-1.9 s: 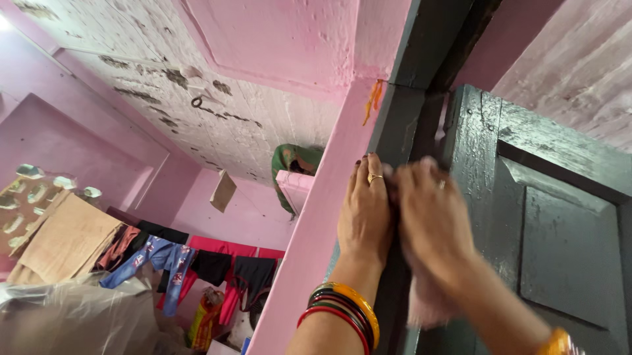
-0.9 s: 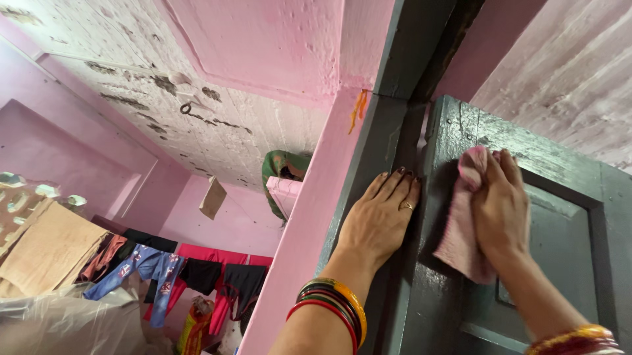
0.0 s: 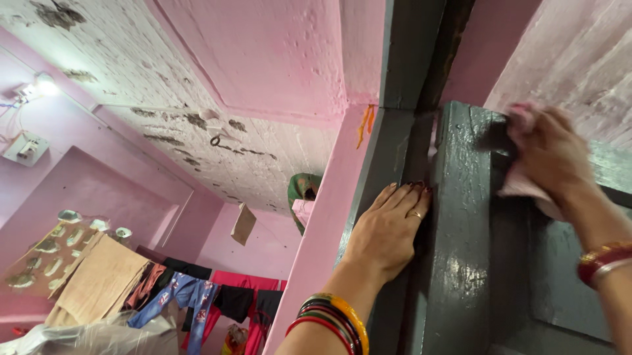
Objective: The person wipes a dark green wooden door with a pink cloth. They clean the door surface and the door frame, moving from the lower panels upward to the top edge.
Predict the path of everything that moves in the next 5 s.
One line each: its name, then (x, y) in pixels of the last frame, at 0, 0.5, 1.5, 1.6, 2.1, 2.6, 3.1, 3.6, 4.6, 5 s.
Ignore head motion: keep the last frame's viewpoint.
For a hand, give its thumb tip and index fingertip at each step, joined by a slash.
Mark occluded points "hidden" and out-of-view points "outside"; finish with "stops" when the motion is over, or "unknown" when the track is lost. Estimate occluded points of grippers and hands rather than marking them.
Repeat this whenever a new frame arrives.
pink cloth: (528, 158) (459, 152) (503, 152) (543, 171) outside (616, 271) (597, 260) (543, 246) (476, 226) (483, 225)
left hand: (408, 223)/(425, 190) (407, 221)/(427, 183) (425, 196)/(430, 173) (428, 197)/(433, 175) (428, 200)/(431, 180) (453, 213)/(438, 185) (446, 230)/(424, 189) (444, 233)/(422, 191) (446, 249)/(423, 198) (400, 236)/(397, 183)
right hand: (516, 132)/(515, 113) (442, 128)/(436, 111) (485, 127)/(475, 108) (531, 126)/(535, 104) outside (614, 234)/outside (592, 223)/(585, 202) (546, 208)/(556, 184) (475, 194)/(475, 166) (467, 193)/(463, 167)

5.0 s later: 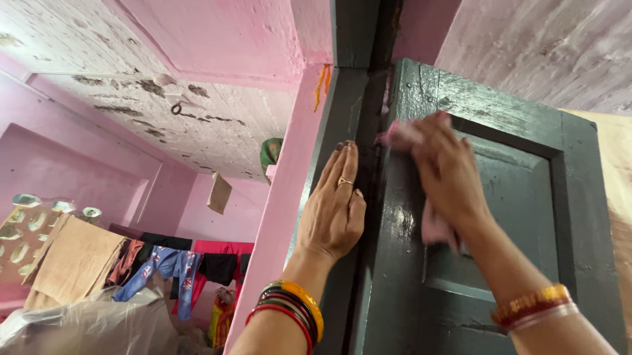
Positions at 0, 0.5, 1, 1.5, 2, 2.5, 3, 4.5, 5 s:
pink cloth: (430, 177) (394, 172) (387, 247) (387, 259) (391, 270) (409, 174) (466, 193) (556, 321) (451, 310)
left hand: (354, 194)/(349, 144) (329, 194)/(326, 148) (323, 189)/(323, 146) (323, 194)/(317, 152) (343, 203)/(346, 167) (358, 211)/(364, 176) (358, 209)/(366, 176) (343, 203)/(358, 173) (330, 237)/(342, 200)
right hand: (414, 149)/(411, 125) (368, 158)/(363, 161) (353, 223)/(349, 210) (354, 234)/(352, 229) (385, 270)/(369, 238) (394, 151)/(393, 129) (460, 175)/(459, 149) (511, 280)/(541, 288) (456, 281)/(474, 269)

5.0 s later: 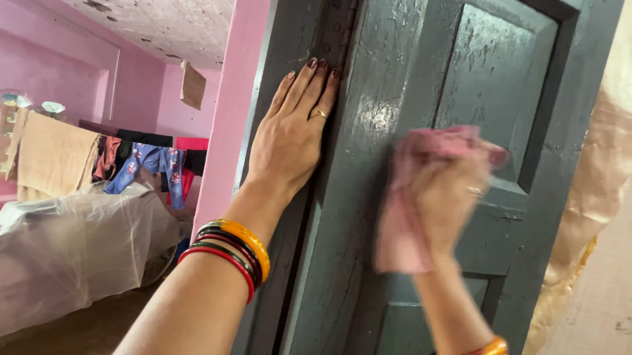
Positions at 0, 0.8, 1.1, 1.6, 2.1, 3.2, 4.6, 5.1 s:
pink cloth: (425, 187) (384, 143) (379, 72) (359, 89) (338, 249) (333, 228) outside outside
left hand: (315, 115)/(329, 72) (309, 127)/(324, 86) (307, 129)/(324, 88) (288, 119)/(281, 64) (265, 132)/(281, 71) (293, 127)/(303, 78) (349, 21)/outside (347, 17)/outside
right hand: (435, 162)/(454, 151) (390, 101)/(411, 67) (355, 51)/(387, 5) (337, 61)/(334, 31) (291, 239)/(292, 222) (325, 215)/(310, 193) outside outside

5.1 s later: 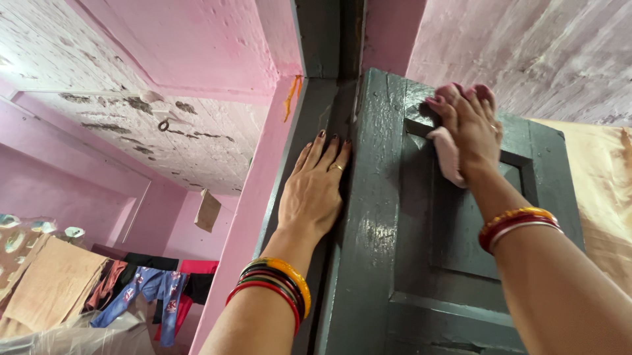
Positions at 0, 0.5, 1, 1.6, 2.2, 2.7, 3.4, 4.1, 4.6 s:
pink cloth: (456, 130) (535, 162) (546, 218) (412, 265) (472, 194) (475, 175) (409, 276) (419, 354) outside
left hand: (327, 180)/(343, 142) (329, 179)/(345, 141) (332, 175)/(347, 140) (334, 185)/(346, 150) (325, 187)/(342, 151) (323, 187)/(343, 151) (321, 197)/(339, 161) (323, 237)/(333, 200) (296, 268)/(308, 228)
right hand: (447, 106)/(456, 92) (522, 139)/(550, 134) (535, 195)/(564, 190) (408, 238)/(415, 197) (448, 178)/(452, 168) (480, 159)/(479, 144) (402, 272)/(398, 238) (421, 354)/(419, 307) outside/(330, 331)

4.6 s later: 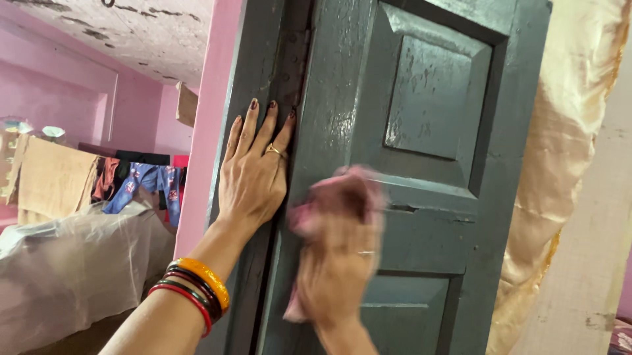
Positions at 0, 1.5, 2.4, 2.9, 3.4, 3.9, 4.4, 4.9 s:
pink cloth: (336, 225) (291, 289) (430, 281) (395, 332) outside outside outside outside
left hand: (279, 155)/(289, 115) (235, 247)/(231, 197) (316, 281)/(289, 231) (349, 297)/(293, 239) (361, 316)/(300, 251) (359, 317)/(299, 251) (359, 317)/(302, 257) (356, 320)/(300, 259)
right hand: (314, 228)/(312, 206) (285, 309)/(280, 275) (424, 283)/(426, 260) (377, 342)/(388, 310) outside/(386, 345) outside/(412, 333) outside/(419, 336) (436, 354)/(436, 333)

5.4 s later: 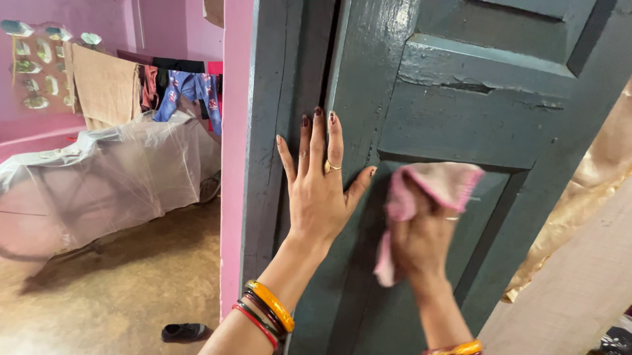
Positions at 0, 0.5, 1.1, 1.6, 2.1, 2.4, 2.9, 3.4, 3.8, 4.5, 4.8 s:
pink cloth: (425, 205) (463, 229) (483, 253) (476, 276) (539, 164) (478, 269) (487, 219) (448, 214) (479, 223) (438, 230) (423, 221)
left hand: (373, 168)/(331, 116) (362, 168)/(329, 124) (362, 179)/(325, 131) (357, 179)/(319, 131) (363, 186)/(324, 137) (362, 180)/(324, 134) (362, 186)/(326, 139) (362, 191)/(327, 143) (360, 192)/(327, 149) (357, 196)/(328, 151) (353, 195)/(325, 151)
right hand: (401, 204)/(406, 177) (455, 215)/(478, 196) (493, 217)/(495, 218) (478, 254)/(481, 248) (537, 145)/(562, 126) (482, 243)/(502, 237) (437, 199)/(447, 176) (410, 206)/(409, 193) (441, 210)/(456, 189) (407, 213)/(438, 190) (380, 201)/(399, 175)

